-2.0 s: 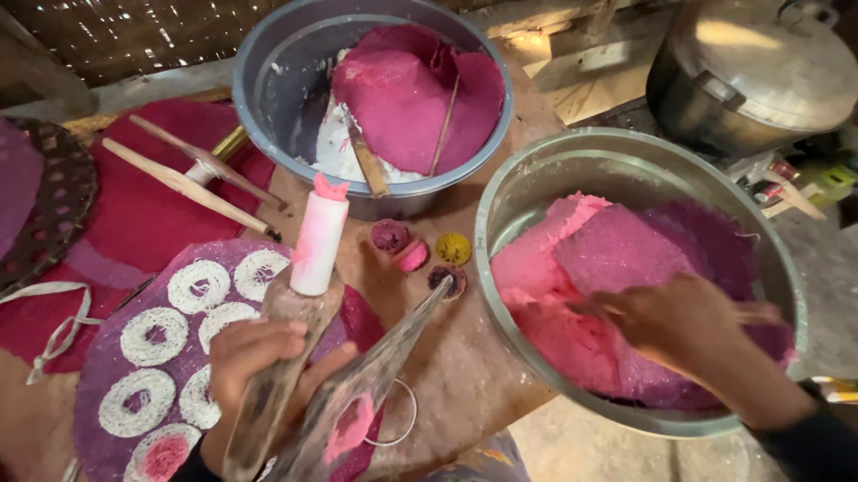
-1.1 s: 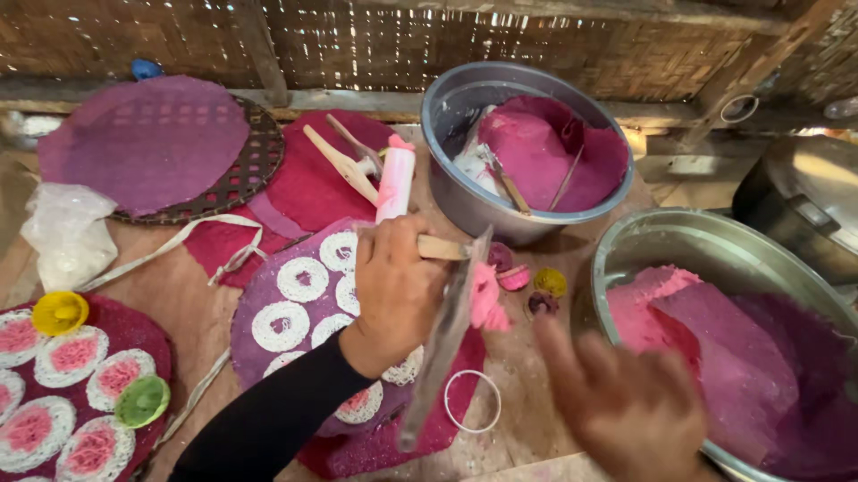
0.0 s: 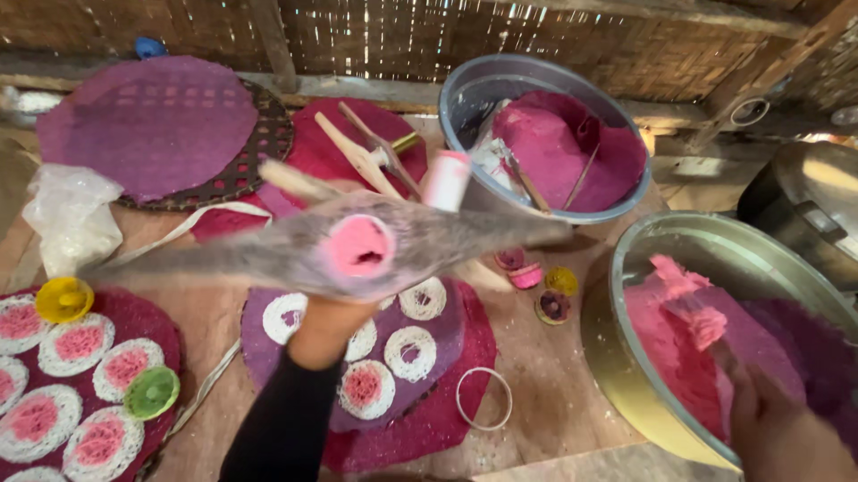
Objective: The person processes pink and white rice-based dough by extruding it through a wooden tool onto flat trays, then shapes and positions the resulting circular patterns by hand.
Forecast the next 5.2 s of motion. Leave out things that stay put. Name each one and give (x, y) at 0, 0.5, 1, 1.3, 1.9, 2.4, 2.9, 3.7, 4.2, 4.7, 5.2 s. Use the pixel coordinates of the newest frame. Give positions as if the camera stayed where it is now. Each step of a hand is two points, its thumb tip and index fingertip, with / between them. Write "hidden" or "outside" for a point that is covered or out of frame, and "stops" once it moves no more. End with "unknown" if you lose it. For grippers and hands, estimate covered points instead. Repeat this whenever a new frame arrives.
dark wooden press mold with red nozzle: (357, 246) (295, 313) (281, 398) (288, 413) (300, 353) (257, 287) (239, 295) (322, 310) (336, 315) (359, 295) (469, 228)
light wooden plunger with white piston: (422, 228) (430, 378) (443, 308) (411, 334) (340, 305) (342, 243) (268, 264) (351, 280) (360, 298) (452, 259) (508, 229)
wooden spatula coated in pink dough: (705, 328) (676, 401) hidden hidden hidden hidden hidden hidden hidden hidden hidden
left hand: (400, 256)/(383, 210) (318, 328)/(328, 272) (322, 419)/(306, 373) (321, 445)/(311, 404) (307, 411)/(318, 369) (36, 234)/(113, 175) (77, 239)/(105, 224) (176, 238)/(203, 231) (200, 246)/(231, 243) (177, 184)/(231, 145) (304, 480)/(278, 455)
right hand: (717, 370)/(718, 362) (460, 367)/(439, 344) (437, 367)/(417, 318) (393, 428)/(402, 324) (378, 346)/(354, 353) (378, 249)/(373, 283) (340, 269)/(356, 297) (416, 285)/(421, 303) (413, 312)/(419, 319) (485, 330)/(445, 304) (503, 302)/(484, 271)

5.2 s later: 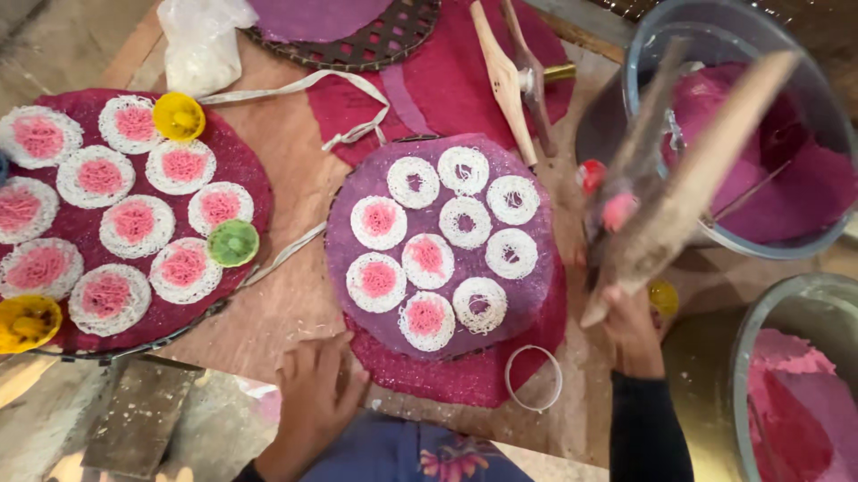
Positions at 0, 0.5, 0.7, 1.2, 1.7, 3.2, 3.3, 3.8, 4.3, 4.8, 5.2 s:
dark wooden press mold with red nozzle: (617, 201) (630, 190) (639, 227) (617, 334) (499, 282) (437, 257) (466, 276) (478, 295) (489, 288) (627, 203) (595, 164)
light wooden plunger with white piston: (664, 221) (668, 205) (685, 241) (687, 361) (552, 271) (488, 248) (504, 265) (514, 291) (536, 292) (656, 232) (620, 172)
round tray with purple mesh and white dough rings: (440, 245) (465, 249) (458, 246) (477, 256) (469, 254) (469, 254) (469, 254) (469, 254) (469, 254) (469, 254) (477, 257)
left hand: (368, 364)/(353, 331) (391, 342)/(379, 330) (359, 319)/(358, 305) (371, 208)/(365, 202) (407, 124)/(466, 85) (335, 128)/(368, 170) (371, 147)/(396, 181) (407, 191)/(421, 218) (411, 149)/(452, 194) (389, 307)/(368, 277) (403, 348)/(377, 311)
right hand: (617, 293)/(604, 251) (620, 258)/(596, 229) (625, 294)/(602, 251) (591, 410)/(578, 348) (596, 394)/(552, 355) (553, 294)/(532, 308) (571, 302)/(543, 327) (558, 322)/(557, 364) (574, 366)/(562, 337) (629, 313)/(628, 284) (604, 230)/(600, 223)

